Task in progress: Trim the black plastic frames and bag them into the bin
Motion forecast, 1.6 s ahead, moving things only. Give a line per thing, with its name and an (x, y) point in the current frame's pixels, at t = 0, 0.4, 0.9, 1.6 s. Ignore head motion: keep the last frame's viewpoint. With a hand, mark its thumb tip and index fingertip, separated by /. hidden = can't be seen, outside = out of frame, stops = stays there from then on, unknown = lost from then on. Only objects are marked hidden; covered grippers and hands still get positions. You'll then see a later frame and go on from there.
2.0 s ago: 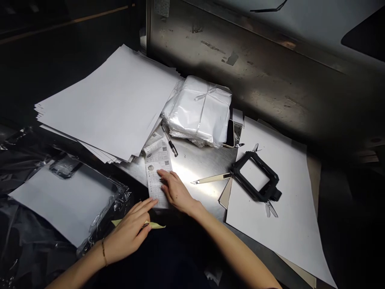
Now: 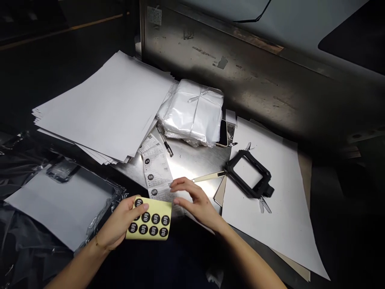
yellow sheet of round black stickers: (150, 219) (152, 223) (151, 227) (153, 223)
round black sticker: (165, 220) (163, 217) (160, 221) (172, 185)
left hand: (149, 204)/(149, 210) (153, 209)/(161, 204) (152, 210)/(159, 208) (155, 202)/(156, 208)
right hand: (172, 198)/(170, 192) (169, 218)/(163, 210) (167, 217)/(163, 216) (173, 183)/(173, 185)

